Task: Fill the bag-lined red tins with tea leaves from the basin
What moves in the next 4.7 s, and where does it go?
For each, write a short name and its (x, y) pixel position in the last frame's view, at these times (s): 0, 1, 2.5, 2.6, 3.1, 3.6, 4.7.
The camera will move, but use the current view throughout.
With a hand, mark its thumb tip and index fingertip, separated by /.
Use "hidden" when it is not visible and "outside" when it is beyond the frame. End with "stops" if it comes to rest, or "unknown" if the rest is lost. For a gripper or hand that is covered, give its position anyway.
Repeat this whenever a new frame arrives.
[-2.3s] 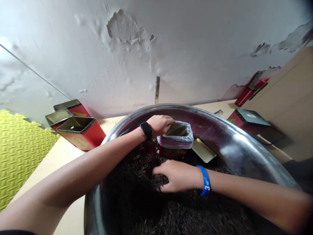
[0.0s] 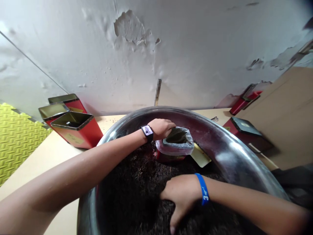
left hand: (172, 130)/(176, 129) (172, 130)/(175, 128) (181, 137)/(181, 136) (181, 135)/(181, 133) (171, 127)/(174, 127) (173, 132)/(174, 131) (173, 128)/(175, 128)
right hand: (173, 233)/(168, 207) (180, 135)/(175, 133) (180, 136)/(176, 135) (180, 135)/(175, 131) (173, 150)/(164, 145) (162, 181)/(154, 175) (164, 158)/(161, 159)

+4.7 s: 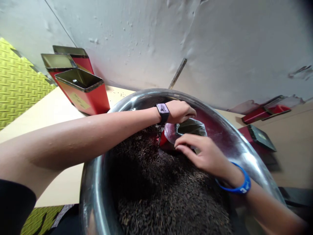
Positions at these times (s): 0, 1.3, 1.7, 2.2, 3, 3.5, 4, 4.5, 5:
left hand: (193, 117)/(194, 118) (196, 122)/(194, 122) (195, 123)/(197, 122) (196, 124)/(197, 122) (196, 124)/(196, 123) (194, 123)/(197, 121) (194, 122)/(194, 120) stops
right hand: (180, 146)/(175, 146) (202, 126)/(199, 125) (203, 126)/(198, 124) (203, 127)/(196, 123) (203, 126)/(194, 120) (206, 124)/(200, 122) (173, 164)/(166, 159) (171, 159)/(168, 159) (175, 155)/(172, 157)

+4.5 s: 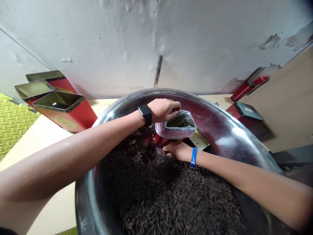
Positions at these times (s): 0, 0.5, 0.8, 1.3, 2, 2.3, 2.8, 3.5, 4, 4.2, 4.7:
left hand: (177, 113)/(178, 112) (178, 113)/(175, 113) (177, 112)/(176, 111) (177, 116)/(179, 113) (180, 118)/(181, 117) (180, 118)/(182, 117) (178, 116)/(178, 116) stops
right hand: (168, 155)/(166, 155) (167, 150)/(165, 153) (185, 118)/(184, 118) (183, 118)/(180, 117) (185, 116)/(181, 116) (185, 115)/(182, 118) (186, 115)/(181, 114) (180, 170)/(176, 171) (176, 131)/(171, 133) (182, 120)/(177, 119) (183, 118)/(176, 118)

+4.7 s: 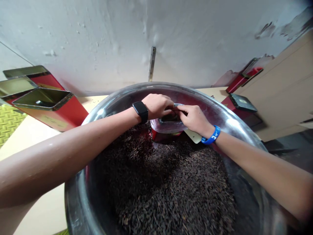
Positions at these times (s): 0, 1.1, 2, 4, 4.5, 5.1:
right hand: (178, 112)/(171, 112) (178, 109)/(174, 112) (178, 110)/(176, 115) (129, 137)/(131, 128) (126, 134)/(124, 140) (141, 164)/(150, 169)

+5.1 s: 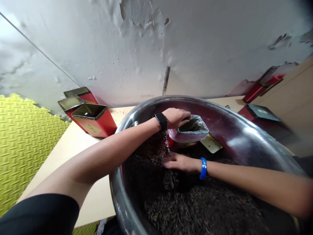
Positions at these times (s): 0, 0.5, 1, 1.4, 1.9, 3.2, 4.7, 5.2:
handful of dark tea leaves: hidden hidden hidden hidden hidden hidden (192, 156) (196, 115)
left hand: (189, 122)/(188, 121) (189, 121)/(187, 121) (189, 120)/(187, 121) (189, 121)/(187, 122) (188, 121)/(187, 122) (188, 122)/(187, 123) (179, 110)/(178, 111) (182, 112)/(182, 113)
right hand: (164, 166)/(170, 174) (139, 170)/(131, 155) (144, 193)/(146, 185) (169, 197)/(172, 192) (191, 183)/(190, 173) outside/(157, 217) (195, 165)/(185, 163) (192, 123)/(190, 119)

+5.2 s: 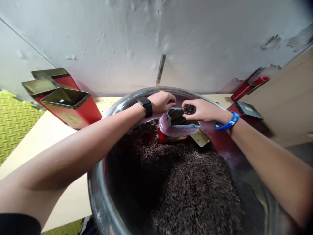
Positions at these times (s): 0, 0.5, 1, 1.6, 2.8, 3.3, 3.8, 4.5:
handful of dark tea leaves: (189, 109) (191, 104) (193, 102) hidden hidden hidden hidden hidden
left hand: (175, 105)/(175, 106) (175, 106)/(176, 106) (177, 107)/(177, 107) (177, 106)/(177, 108) (172, 109)/(178, 111) stops
right hand: (185, 116)/(183, 113) (185, 109)/(184, 104) (185, 105)/(184, 103) (164, 156)/(166, 157) (148, 157)/(148, 156) unknown

